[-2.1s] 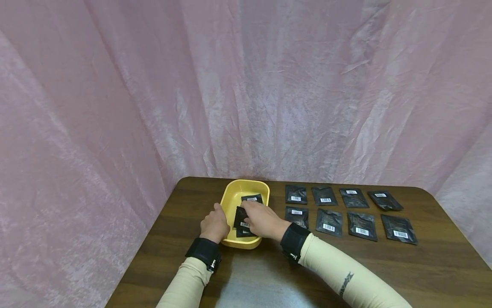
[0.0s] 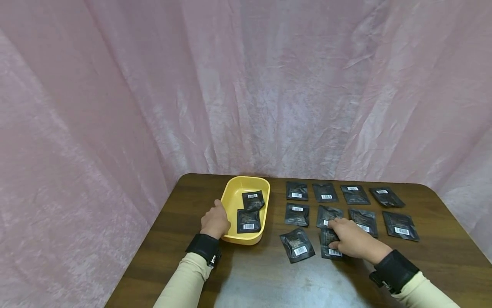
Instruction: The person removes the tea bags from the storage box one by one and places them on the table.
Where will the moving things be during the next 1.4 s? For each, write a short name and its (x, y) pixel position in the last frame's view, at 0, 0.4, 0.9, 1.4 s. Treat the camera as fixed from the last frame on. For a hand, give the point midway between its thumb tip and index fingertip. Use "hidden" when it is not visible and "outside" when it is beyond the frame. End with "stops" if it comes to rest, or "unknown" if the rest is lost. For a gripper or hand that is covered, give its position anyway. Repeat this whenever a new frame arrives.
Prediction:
right hand: (324, 236) (326, 234) (324, 233) (292, 210)

